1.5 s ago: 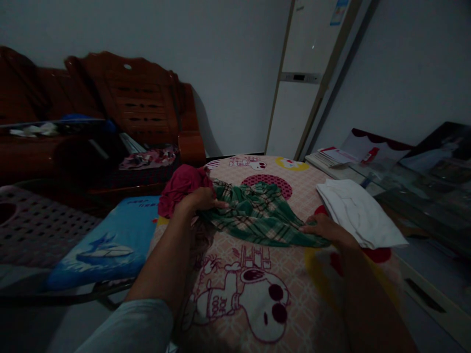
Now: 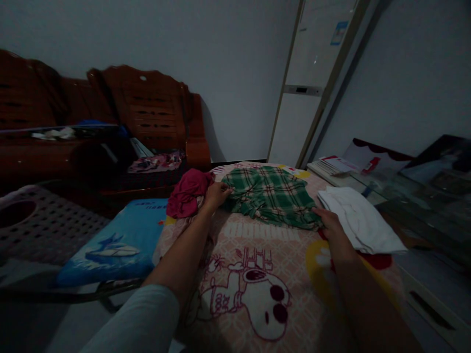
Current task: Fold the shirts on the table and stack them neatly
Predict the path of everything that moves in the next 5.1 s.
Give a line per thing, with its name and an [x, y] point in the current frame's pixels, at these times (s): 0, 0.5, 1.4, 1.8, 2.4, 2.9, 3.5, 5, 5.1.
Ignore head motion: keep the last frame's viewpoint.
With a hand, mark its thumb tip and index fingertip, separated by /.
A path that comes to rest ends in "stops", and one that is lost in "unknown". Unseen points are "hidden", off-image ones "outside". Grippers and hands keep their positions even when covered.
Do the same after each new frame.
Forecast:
left hand: [231, 190]/[229, 188] [242, 213]/[251, 203] [244, 205]/[239, 208] [242, 201]/[239, 203] [247, 207]/[251, 206] [228, 185]/[234, 181] [231, 179]/[229, 178] [214, 173]/[211, 176] [213, 173]/[211, 176]
right hand: [310, 208]/[311, 209] [316, 225]/[315, 207] [310, 212]/[305, 211] [279, 223]/[277, 227] [280, 222]/[278, 227] [275, 225]/[275, 220] [286, 219]/[282, 221] [280, 224]/[277, 222] [280, 223]/[277, 222]

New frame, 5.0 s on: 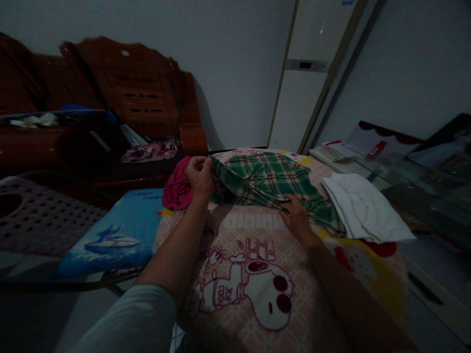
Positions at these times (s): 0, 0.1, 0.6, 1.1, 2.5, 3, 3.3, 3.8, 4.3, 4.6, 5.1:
green plaid shirt: [270, 182] [270, 182] [269, 182] [268, 181] [261, 212] [259, 215] [260, 213] [260, 209] [264, 210] [268, 211] [265, 213]
left hand: [209, 159]/[207, 163] [209, 159]/[207, 163] [210, 160]/[207, 163] [209, 158]/[205, 159] [221, 170]/[219, 171] [223, 164]/[220, 163] [220, 169]/[218, 162] [237, 213]/[237, 214] [253, 267]/[255, 269] [247, 268]/[249, 273] [216, 230]/[208, 238]
right hand: [282, 211]/[278, 210] [281, 211]/[278, 210] [284, 207]/[280, 208] [301, 202]/[300, 205] [275, 225]/[271, 224] [275, 226]/[270, 224] [269, 234]/[265, 228] [285, 222]/[280, 222] [321, 257]/[308, 252] [323, 256]/[319, 261] [305, 257]/[293, 263]

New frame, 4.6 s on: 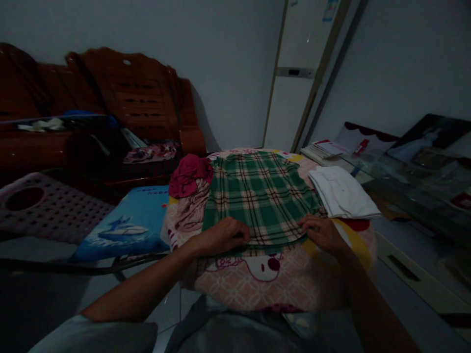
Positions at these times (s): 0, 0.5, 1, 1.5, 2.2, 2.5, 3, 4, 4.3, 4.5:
green plaid shirt: [261, 196] [258, 198] [259, 197] [258, 196] [253, 196] [252, 196] [251, 193] [256, 194] stops
left hand: [244, 242]/[246, 246] [217, 213]/[209, 220] [210, 230]/[202, 234] [202, 236]/[191, 242] [279, 259]/[280, 247] [278, 244]/[279, 244] [235, 231]/[242, 235] [265, 239]/[265, 240] [277, 253]/[284, 252] [282, 260]/[289, 253]
right hand: [307, 231]/[303, 235] [291, 230]/[282, 236] [246, 237]/[243, 238] [245, 243]/[244, 238] [319, 211]/[319, 209] [319, 212]/[320, 212] [308, 204]/[310, 216] [352, 199]/[353, 195] [361, 202]/[362, 198] [341, 195]/[339, 190]

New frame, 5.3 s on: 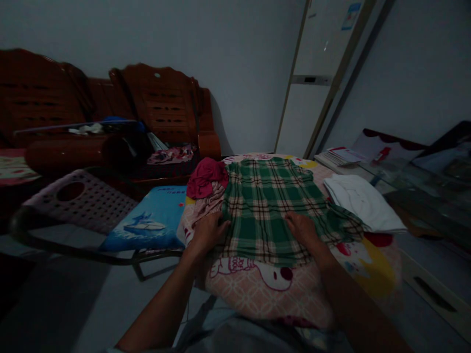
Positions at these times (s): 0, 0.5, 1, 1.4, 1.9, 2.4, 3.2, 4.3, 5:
green plaid shirt: [274, 204] [272, 205] [273, 205] [273, 202] [273, 202] [273, 202] [273, 204] [280, 201] [288, 204]
left hand: [228, 221]/[224, 222] [215, 235]/[220, 218] [226, 189]/[225, 185] [229, 188]/[227, 187] [227, 184]/[225, 186] stops
right hand: [288, 219]/[286, 220] [283, 224]/[280, 221] [267, 240]/[265, 241] [273, 244]/[274, 247] [278, 263]/[280, 264] [275, 262]/[274, 265] [247, 257]/[240, 251] [232, 251]/[230, 252] [284, 251]/[280, 249]

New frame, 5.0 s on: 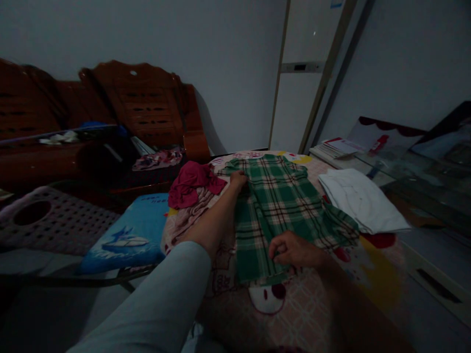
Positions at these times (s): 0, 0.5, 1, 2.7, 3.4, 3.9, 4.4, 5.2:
green plaid shirt: [281, 208] [281, 207] [282, 207] [282, 206] [270, 205] [261, 209] [258, 208] [262, 208]
left hand: [249, 181]/[250, 176] [237, 177]/[234, 172] [255, 163]/[261, 151] [242, 177]/[239, 177] unknown
right hand: [277, 264]/[272, 261] [281, 268]/[275, 267] [280, 270]/[275, 268] [251, 285]/[245, 283] [231, 272]/[223, 274] [235, 258]/[229, 259] [324, 240]/[316, 225] [339, 232]/[337, 230]

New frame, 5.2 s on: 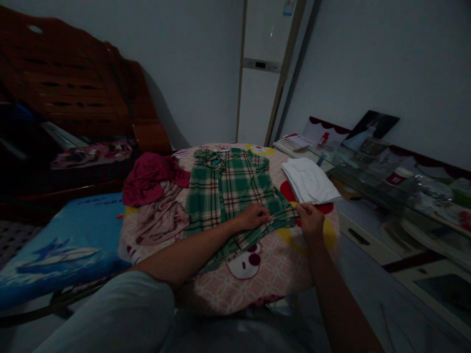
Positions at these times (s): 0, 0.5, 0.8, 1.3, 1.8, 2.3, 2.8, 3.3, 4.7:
left hand: [272, 219]/[266, 224] [272, 214]/[262, 220] [271, 212]/[261, 218] [271, 220]/[271, 223] [277, 233]/[283, 234] [278, 245]/[288, 236] [282, 248]/[292, 239] stops
right hand: [297, 207]/[296, 206] [292, 213]/[291, 202] [300, 212]/[296, 205] [312, 217]/[311, 211] [320, 224]/[317, 220] [320, 231]/[316, 229] [304, 222]/[302, 221] [284, 192]/[281, 194] [264, 185]/[262, 181]

